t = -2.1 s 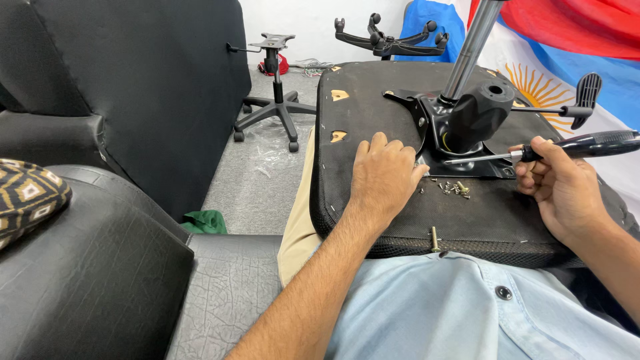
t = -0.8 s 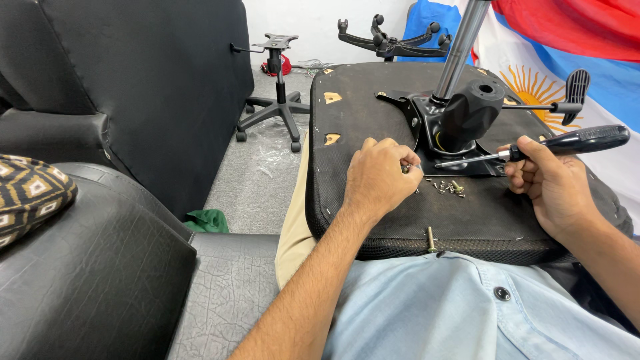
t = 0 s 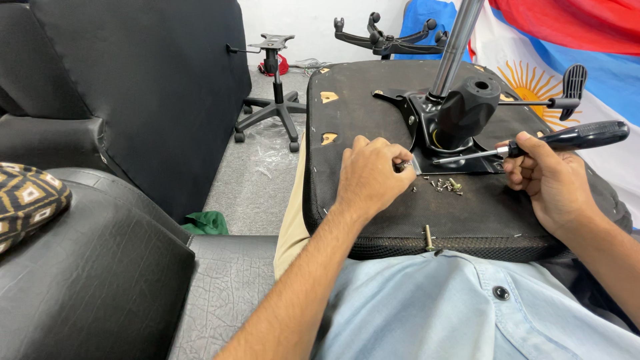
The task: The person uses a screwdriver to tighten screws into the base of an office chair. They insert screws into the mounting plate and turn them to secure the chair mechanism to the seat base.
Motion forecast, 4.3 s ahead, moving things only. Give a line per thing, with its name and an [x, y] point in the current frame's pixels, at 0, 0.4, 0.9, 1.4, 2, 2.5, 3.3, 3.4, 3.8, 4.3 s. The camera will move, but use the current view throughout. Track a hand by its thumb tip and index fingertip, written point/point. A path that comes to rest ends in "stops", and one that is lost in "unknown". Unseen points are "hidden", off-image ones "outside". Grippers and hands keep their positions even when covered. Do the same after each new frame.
left hand: [408, 169]/[406, 164] [415, 171]/[397, 170] [417, 171]/[396, 169] [405, 172]/[393, 169] [414, 171]/[399, 168] [408, 172]/[405, 165] [410, 170]/[403, 163] [410, 172]/[404, 163] [411, 169]/[404, 167] [416, 172]/[401, 168]
right hand: [524, 137]/[505, 149] [519, 136]/[504, 150] [519, 137]/[503, 150] [511, 132]/[498, 145] [513, 137]/[501, 149] [517, 137]/[503, 153] [523, 138]/[517, 160] [525, 137]/[515, 157] stops

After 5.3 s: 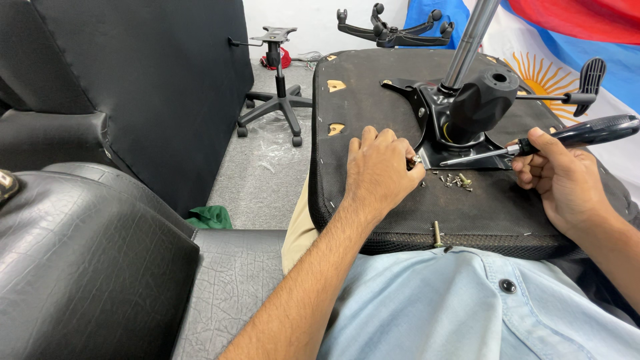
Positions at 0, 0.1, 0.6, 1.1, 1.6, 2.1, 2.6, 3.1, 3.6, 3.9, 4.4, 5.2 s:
black-handled screwdriver: [541, 144] [541, 145] [541, 144] [589, 132] [575, 160] [572, 159] [569, 160] stops
right hand: [536, 132]/[524, 152] [536, 132]/[524, 151] [535, 132]/[521, 153] [609, 118]/[584, 131] [596, 119]/[543, 150] [593, 122]/[546, 155] [587, 122]/[541, 157] stops

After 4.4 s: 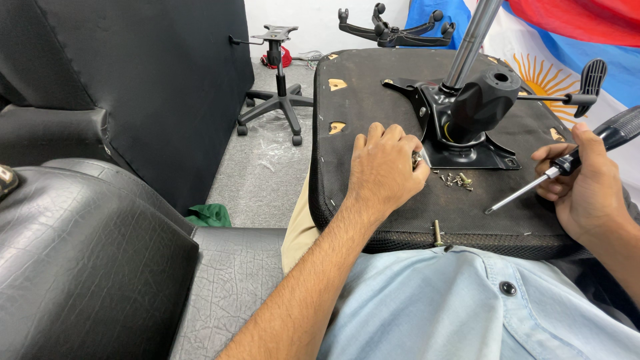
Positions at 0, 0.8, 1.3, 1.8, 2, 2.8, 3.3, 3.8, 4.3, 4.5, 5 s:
left hand: [419, 160]/[411, 153] [420, 158]/[408, 158] [424, 156]/[405, 153] [421, 161]/[406, 161] [421, 163]/[413, 153] [425, 165]/[408, 156] [418, 157]/[402, 164] [417, 163]/[417, 163] [420, 168]/[417, 159] [422, 167]/[414, 162] [423, 155]/[416, 155]
right hand: [585, 124]/[542, 160] [584, 125]/[542, 161] [583, 125]/[543, 160] [580, 125]/[540, 161] [582, 125]/[540, 161] [583, 125]/[541, 161] [578, 127]/[540, 162] [578, 128]/[541, 162] [579, 127]/[540, 161] [578, 127]/[540, 161] [573, 130]/[538, 162]

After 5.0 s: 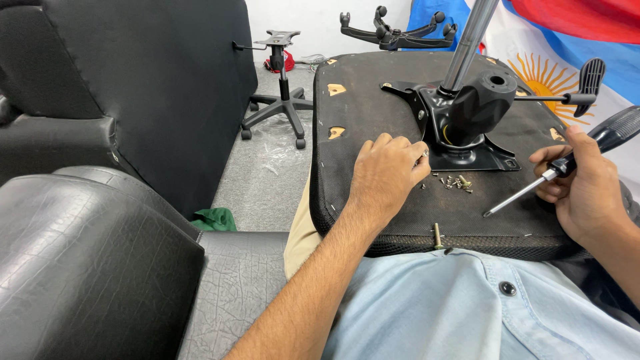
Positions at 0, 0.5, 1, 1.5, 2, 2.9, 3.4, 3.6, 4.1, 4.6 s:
black-handled screwdriver: [565, 165] [565, 165] [565, 163] [584, 151] [559, 180] [540, 195] [531, 189] [530, 187] [612, 124] hidden
brass bolt with washer: [424, 154] [418, 145] [429, 126] [479, 131] [487, 153] [498, 185] [489, 181] stops
left hand: [424, 157]/[417, 156] [422, 152]/[415, 151] [439, 124]/[444, 134] [483, 131]/[482, 133] [515, 153]/[521, 153] [435, 163]/[438, 153] [436, 171]/[428, 145] [444, 180]/[435, 147] [410, 115]/[390, 99] [442, 123]/[422, 125]
right hand: [575, 129]/[541, 161] [574, 130]/[543, 161] [575, 128]/[542, 160] [565, 116]/[559, 139] [524, 156]/[513, 166] [502, 199]/[505, 195] [493, 190]/[493, 189] [494, 189]/[497, 186] [628, 80]/[601, 75] unknown

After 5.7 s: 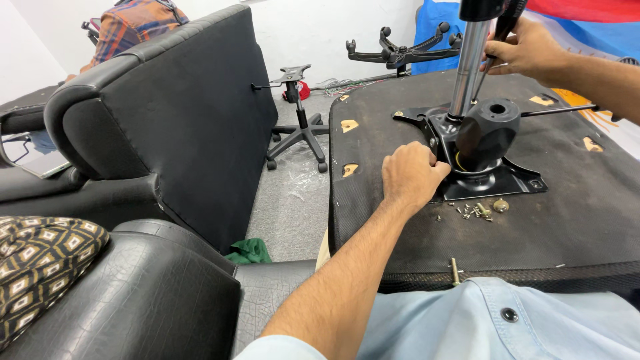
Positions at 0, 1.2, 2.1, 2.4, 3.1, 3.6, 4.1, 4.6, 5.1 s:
black-handled screwdriver: [499, 38] [496, 29] [502, 24] [506, 21] stops
right hand: [487, 47]/[487, 40] [477, 49]/[476, 46] [486, 49]/[488, 41] [491, 37]/[491, 37] [493, 39]/[497, 36] [490, 39]/[492, 35] [492, 40]/[499, 35] [496, 36]/[496, 31] [495, 35]/[496, 26]

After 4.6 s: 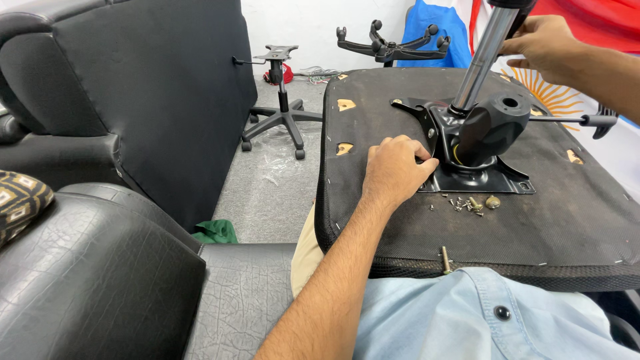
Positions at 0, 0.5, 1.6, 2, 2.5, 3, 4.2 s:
black-handled screwdriver: [512, 30] [513, 31] [512, 39] stops
right hand: [500, 45]/[500, 40] [499, 43]/[501, 35] [504, 43]/[505, 37] [512, 44]/[512, 32] [504, 43]/[505, 36] [506, 44]/[508, 38] [504, 40]/[511, 34]

